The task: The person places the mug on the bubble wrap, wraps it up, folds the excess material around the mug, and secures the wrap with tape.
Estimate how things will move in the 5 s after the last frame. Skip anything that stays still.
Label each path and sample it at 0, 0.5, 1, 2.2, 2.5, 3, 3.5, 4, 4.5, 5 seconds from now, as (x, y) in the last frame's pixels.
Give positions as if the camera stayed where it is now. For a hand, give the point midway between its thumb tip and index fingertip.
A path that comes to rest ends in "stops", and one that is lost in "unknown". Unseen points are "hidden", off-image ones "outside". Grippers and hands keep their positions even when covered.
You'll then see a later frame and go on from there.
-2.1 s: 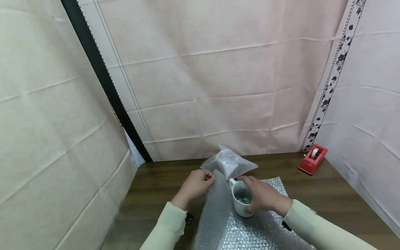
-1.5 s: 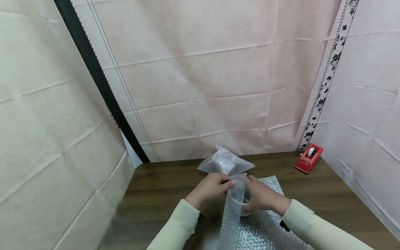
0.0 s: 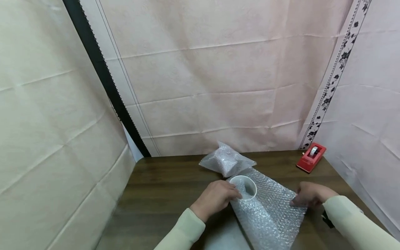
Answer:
white mug: (243, 190) (247, 190) (258, 190) (263, 190) (266, 193) (266, 196) (265, 197) (257, 198) (244, 200) (233, 196)
bubble wrap sheet: (266, 208) (268, 205) (274, 207) (270, 204) (272, 210) (268, 207) (264, 205) (253, 201) (241, 204) (232, 201)
pointed bubble-wrapped bundle: (226, 160) (226, 160) (226, 160) (226, 160) (226, 160) (227, 161) (228, 161) (214, 155) stops
left hand: (237, 197) (243, 199) (260, 201) (254, 198) (259, 203) (220, 165) (224, 165) (211, 157) (215, 158) (210, 173)
right hand: (293, 200) (284, 175) (259, 177) (266, 202) (272, 206) (274, 210) (272, 211) (265, 212) (251, 213) (241, 207)

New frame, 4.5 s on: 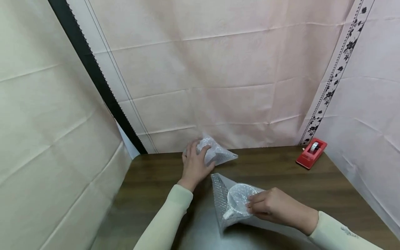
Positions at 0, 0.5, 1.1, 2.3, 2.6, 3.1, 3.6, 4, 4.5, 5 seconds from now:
white mug: (241, 200) (229, 196) (233, 196) (233, 196) (236, 194) (228, 191) (228, 189) (230, 190) (232, 187) (233, 188)
bubble wrap sheet: (238, 204) (229, 200) (231, 200) (233, 200) (235, 200) (230, 197) (232, 197) (238, 198) (252, 199) (249, 196)
left hand: (211, 156) (206, 171) (194, 175) (204, 174) (220, 173) (222, 182) (226, 192) (227, 191) (227, 188) (226, 185)
right hand: (249, 214) (238, 207) (241, 206) (242, 207) (245, 205) (233, 201) (233, 199) (241, 195) (285, 212) (284, 193)

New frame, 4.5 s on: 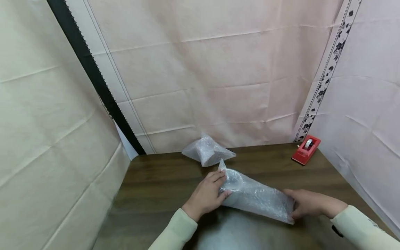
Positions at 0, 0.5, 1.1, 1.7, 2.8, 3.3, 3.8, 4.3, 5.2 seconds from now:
bubble wrap sheet: (251, 194) (248, 192) (249, 189) (252, 194) (252, 197) (250, 197) (249, 197) (269, 188) (281, 176)
left hand: (227, 184) (226, 182) (234, 187) (238, 192) (241, 199) (241, 203) (241, 201) (261, 188) (270, 173)
right hand: (283, 206) (282, 188) (241, 168) (242, 175) (245, 178) (247, 187) (251, 191) (274, 182) (284, 170)

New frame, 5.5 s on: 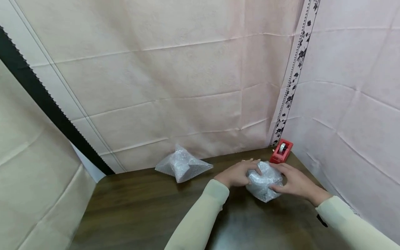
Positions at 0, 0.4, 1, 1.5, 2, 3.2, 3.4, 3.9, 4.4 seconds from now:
bubble wrap sheet: (264, 182) (266, 183) (267, 184) (270, 184) (269, 183) (267, 176) (271, 177) (273, 181) (272, 183)
left hand: (253, 179) (254, 178) (258, 176) (257, 176) (258, 176) (259, 175) (261, 176) (260, 177) (263, 180)
right hand: (266, 176) (267, 176) (268, 177) (285, 154) (277, 154) (259, 188) (259, 188) (254, 206) (287, 163)

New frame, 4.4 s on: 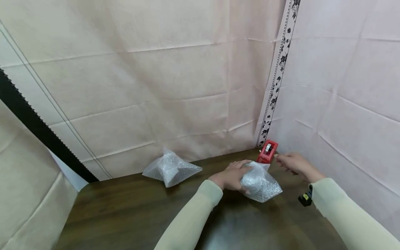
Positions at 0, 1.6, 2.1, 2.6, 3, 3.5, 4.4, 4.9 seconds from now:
right hand: (273, 162) (260, 164) unknown

